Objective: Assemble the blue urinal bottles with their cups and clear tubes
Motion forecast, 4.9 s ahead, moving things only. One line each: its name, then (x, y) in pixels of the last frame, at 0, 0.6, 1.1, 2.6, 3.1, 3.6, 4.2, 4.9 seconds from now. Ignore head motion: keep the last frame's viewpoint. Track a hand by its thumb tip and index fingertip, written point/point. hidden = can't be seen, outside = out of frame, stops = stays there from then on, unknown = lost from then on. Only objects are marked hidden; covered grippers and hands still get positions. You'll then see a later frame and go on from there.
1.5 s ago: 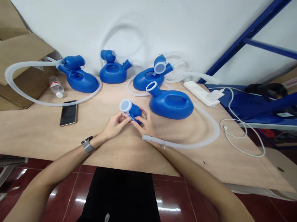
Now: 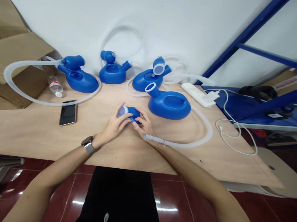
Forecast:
blue cup with white rim: (129, 113) (128, 115) (126, 110) (136, 114) stops
clear tube with white cap: (209, 134) (209, 134) (209, 134) (156, 98) (179, 110) (180, 113) (181, 108) (176, 108)
left hand: (129, 120)/(132, 115) (128, 120)/(131, 119) (123, 116)/(127, 112) (88, 92)/(87, 95) (147, 103)/(149, 102) (172, 93)/(171, 87) (140, 69)/(136, 72) (151, 91)/(149, 76)
right hand: (133, 122)/(132, 123) (132, 123)/(132, 125) (137, 116)/(136, 110) (172, 98)/(183, 89) (177, 96)/(189, 90) (176, 96)/(188, 93) (175, 96)/(178, 92) (173, 102)/(174, 94)

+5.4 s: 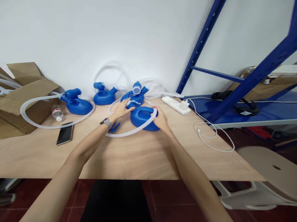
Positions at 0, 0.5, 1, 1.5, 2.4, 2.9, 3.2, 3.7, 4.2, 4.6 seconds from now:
blue cup with white rim: (113, 126) (113, 126) (113, 126) (113, 126) (97, 124) (96, 121) (99, 126) (98, 127) (100, 129) (104, 131)
clear tube with white cap: (153, 116) (153, 118) (140, 111) (140, 112) (168, 135) (162, 132) (159, 130) (159, 129) stops
left hand: (134, 108)/(131, 98) (136, 104)/(137, 106) (138, 106)/(141, 106) (136, 108)/(139, 105) (107, 127)/(105, 117) (103, 127)/(102, 120) (104, 129)/(105, 122) (103, 129)/(104, 124) (105, 132)/(106, 127) (109, 134)/(109, 130)
right hand: (151, 115)/(150, 109) (148, 115)/(150, 111) (138, 110)/(142, 109) (139, 108)/(143, 110) (115, 149)/(110, 136) unknown

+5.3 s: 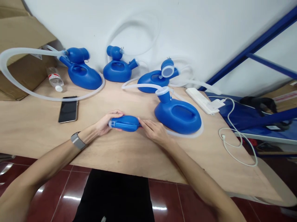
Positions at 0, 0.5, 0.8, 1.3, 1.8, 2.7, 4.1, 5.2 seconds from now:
blue cup with white rim: (126, 123) (127, 121) (121, 111) (122, 112) (123, 114) (124, 115) stops
clear tube with white cap: (201, 131) (208, 132) (200, 137) (224, 130) (229, 126) (219, 128) (228, 123) (234, 121)
left hand: (124, 116)/(124, 115) (121, 113)/(125, 114) (113, 106)/(118, 105) (113, 106)/(120, 107) (114, 108)/(121, 108) (117, 109)/(120, 109) stops
right hand: (145, 125)/(137, 118) (142, 125)/(136, 118) (140, 125)/(137, 124) (148, 116)/(141, 116) (144, 118)/(145, 114) (143, 119)/(144, 117) (147, 116)/(146, 115) (149, 114)/(148, 112)

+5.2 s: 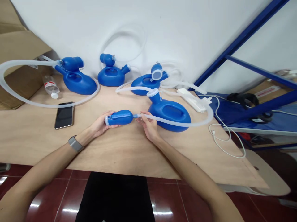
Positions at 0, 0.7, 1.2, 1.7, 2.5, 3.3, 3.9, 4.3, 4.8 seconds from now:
blue cup with white rim: (121, 118) (122, 120) (120, 117) (120, 117) (120, 118) (123, 122) (123, 120) (124, 121) (124, 123)
clear tube with white cap: (210, 116) (215, 110) (205, 120) (204, 120) (209, 116) (214, 114) (208, 123) (211, 124) (214, 121)
left hand: (114, 112)/(116, 113) (116, 114)/(116, 115) (113, 112)/(115, 113) (113, 112)/(115, 113) (114, 112)/(116, 113) (120, 123)/(120, 118) (118, 120)/(119, 115) (119, 123)/(121, 116) (120, 125)/(121, 118)
right hand: (142, 115)/(141, 113) (139, 116)/(139, 118) (139, 116)/(138, 116) (137, 118)/(137, 116) (137, 118)/(136, 119) (137, 120)/(138, 120) (140, 117)/(137, 119) (139, 118)/(137, 119) (137, 120)/(137, 122)

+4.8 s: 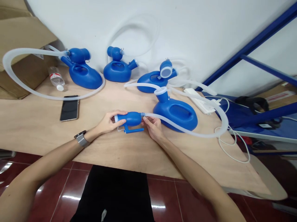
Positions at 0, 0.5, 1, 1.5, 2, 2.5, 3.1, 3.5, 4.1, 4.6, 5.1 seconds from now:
blue cup with white rim: (130, 119) (125, 110) (113, 93) (151, 98) (154, 91) (113, 88) (113, 88) (113, 88) (110, 87) (88, 71) (87, 66)
blue urinal bottle: (176, 114) (176, 114) (169, 110) (154, 116) (149, 116) (135, 118) (118, 112) (117, 109) (114, 108) (99, 93) (104, 87)
clear tube with white cap: (225, 123) (201, 131) (168, 124) (159, 136) (155, 130) (142, 123) (142, 123) (142, 123) (140, 116) (122, 108) (124, 101)
blue urinal bottle: (151, 81) (151, 81) (151, 81) (151, 81) (151, 81) (151, 81) (151, 81) (144, 83) (143, 78) (150, 95) (149, 115)
blue cup with white rim: (166, 68) (166, 68) (166, 68) (166, 68) (166, 68) (166, 68) (166, 68) (156, 69) (168, 69) (176, 75) (160, 89)
clear tube with white cap: (184, 80) (184, 80) (184, 80) (184, 80) (184, 80) (184, 80) (184, 80) (176, 77) (185, 83) (190, 94) (160, 70)
left hand: (126, 121)/(127, 115) (123, 113)/(121, 106) (113, 96)/(105, 87) (150, 111)/(149, 100) (155, 104)/(156, 91) (135, 125)/(136, 105) (132, 134)/(134, 121) (129, 133)/(131, 119) (127, 129)/(129, 117) (108, 111)/(114, 106) (111, 106)/(117, 103)
right hand: (143, 117)/(142, 119) (145, 115)/(141, 115) (179, 101)/(178, 104) (157, 108)/(158, 105) (153, 112)/(155, 105) (140, 122)/(138, 107) (145, 110)/(146, 98) (142, 75)/(143, 79) (155, 61)/(154, 67) (164, 76)/(167, 85) (156, 98)/(156, 106)

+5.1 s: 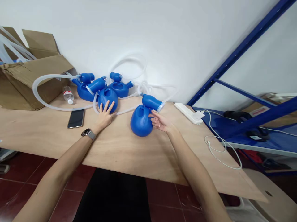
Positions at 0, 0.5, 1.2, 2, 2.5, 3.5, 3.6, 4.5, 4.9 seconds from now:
blue cup with white rim: (97, 85) (94, 87) (89, 94) stops
blue urinal bottle: (108, 100) (108, 101) (97, 106) stops
clear tube with white cap: (151, 89) (149, 88) (145, 87) stops
left hand: (113, 116)/(117, 114) (120, 121)/(125, 119) (139, 97)/(142, 98) (136, 96)/(142, 97) (133, 97)/(140, 97) (137, 100)/(141, 97) (137, 99)/(141, 98) (136, 101)/(141, 99) (140, 97)/(134, 106)
right hand: (149, 109)/(149, 116) (160, 106)/(164, 90) (152, 107)/(152, 97) stops

